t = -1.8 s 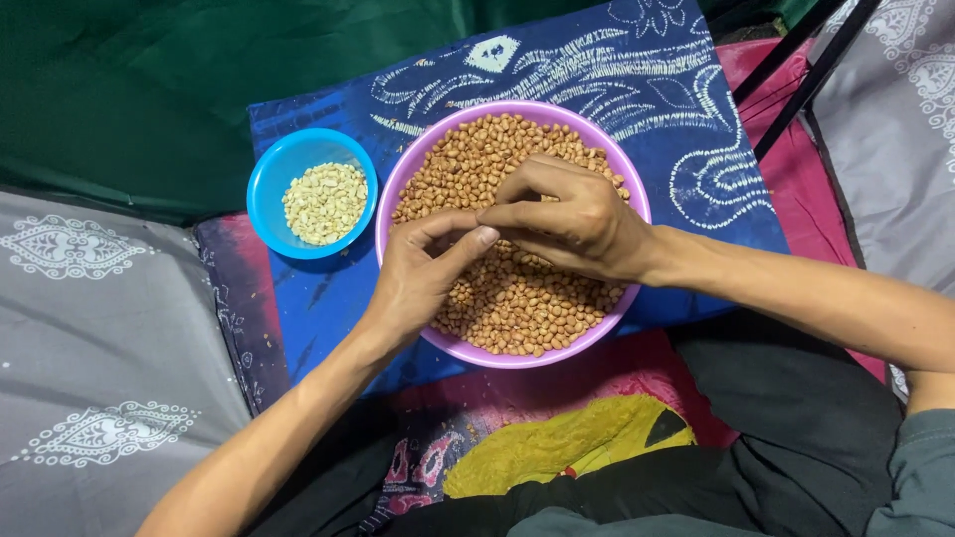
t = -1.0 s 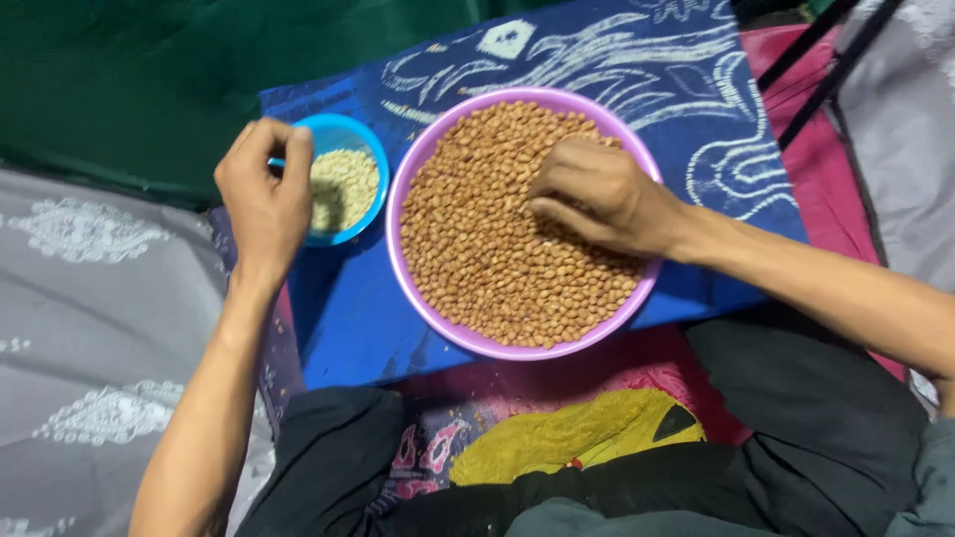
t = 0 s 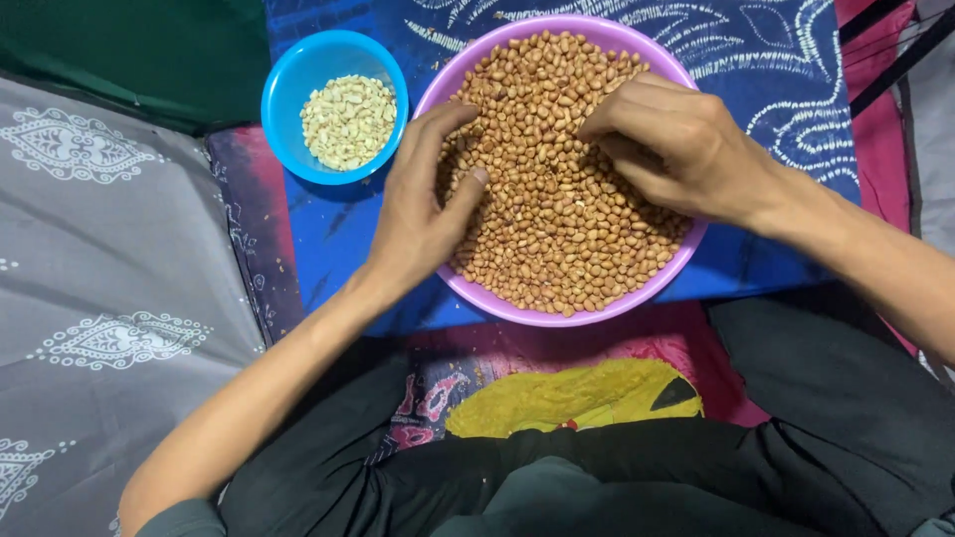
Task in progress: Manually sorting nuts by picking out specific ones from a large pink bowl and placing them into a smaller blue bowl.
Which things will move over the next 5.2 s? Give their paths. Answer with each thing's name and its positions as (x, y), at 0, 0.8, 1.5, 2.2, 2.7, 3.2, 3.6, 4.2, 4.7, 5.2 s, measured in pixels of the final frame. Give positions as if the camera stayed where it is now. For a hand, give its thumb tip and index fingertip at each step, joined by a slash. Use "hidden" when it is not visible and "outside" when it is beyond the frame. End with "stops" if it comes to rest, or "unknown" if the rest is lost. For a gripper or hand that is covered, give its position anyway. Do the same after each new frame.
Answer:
pale peeled peanut: hidden hidden hidden hidden hidden hidden (540, 187) (548, 192) (524, 185) (522, 166)
left hand: (480, 178)/(473, 111) (490, 173)/(473, 100) (556, 227)/(511, 111) (549, 214)/(508, 109) (540, 205)/(530, 138) (528, 191)/(521, 145) (541, 196)/(532, 176) (548, 194)/(543, 184) (534, 183)/(524, 188) (531, 161)/(521, 174)
right hand: (614, 150)/(589, 136) (663, 103)/(667, 86) (597, 111)/(576, 121) (599, 101)/(571, 117) (603, 99)/(572, 112) (601, 107)/(559, 110) (601, 111)/(561, 113) (599, 112)/(563, 107) (607, 98)/(571, 91) (607, 101)/(567, 88)

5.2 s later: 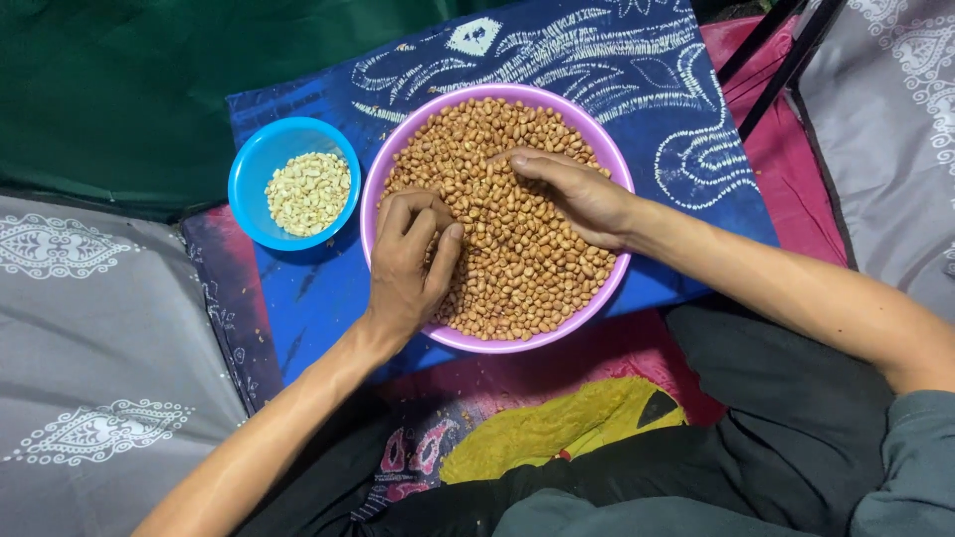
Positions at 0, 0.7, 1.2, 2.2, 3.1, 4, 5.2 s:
left hand: (459, 222)/(454, 234) (463, 234)/(464, 231) (455, 227)/(457, 227) (312, 143)/(320, 146) (459, 198)/(465, 186) (467, 189)/(459, 187) (481, 182)/(483, 184)
right hand: (520, 162)/(489, 154) (518, 163)/(488, 158) (517, 162)/(489, 157) (519, 161)/(495, 152) (518, 168)/(492, 167) (507, 188)/(489, 187) (517, 194)/(495, 190)

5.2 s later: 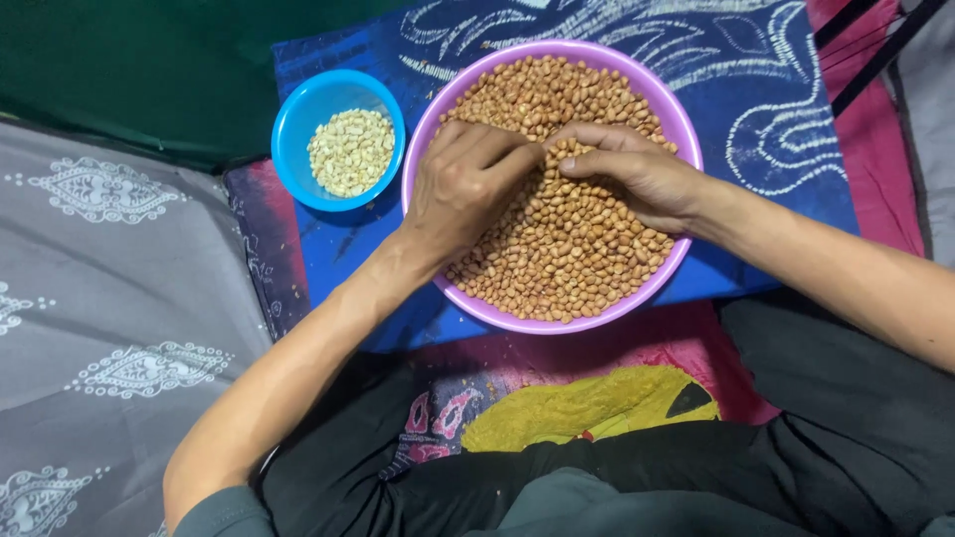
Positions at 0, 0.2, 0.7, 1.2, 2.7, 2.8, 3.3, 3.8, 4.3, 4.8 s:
left hand: (534, 152)/(536, 155) (527, 151)/(534, 152) (350, 129)/(350, 113) (353, 137)/(350, 122) (523, 254)/(529, 196) (517, 248)/(521, 201) (471, 215)/(484, 194) (490, 221)/(494, 190) (493, 219)/(487, 200) (507, 219)/(500, 212)
right hand: (572, 168)/(547, 162) (572, 166)/(545, 158) (571, 161)/(546, 151) (569, 163)/(543, 153) (625, 66)/(566, 109) (620, 72)/(565, 116) (596, 124)/(563, 127) (552, 203)/(529, 193) (537, 201)/(521, 190) (517, 193)/(527, 188)

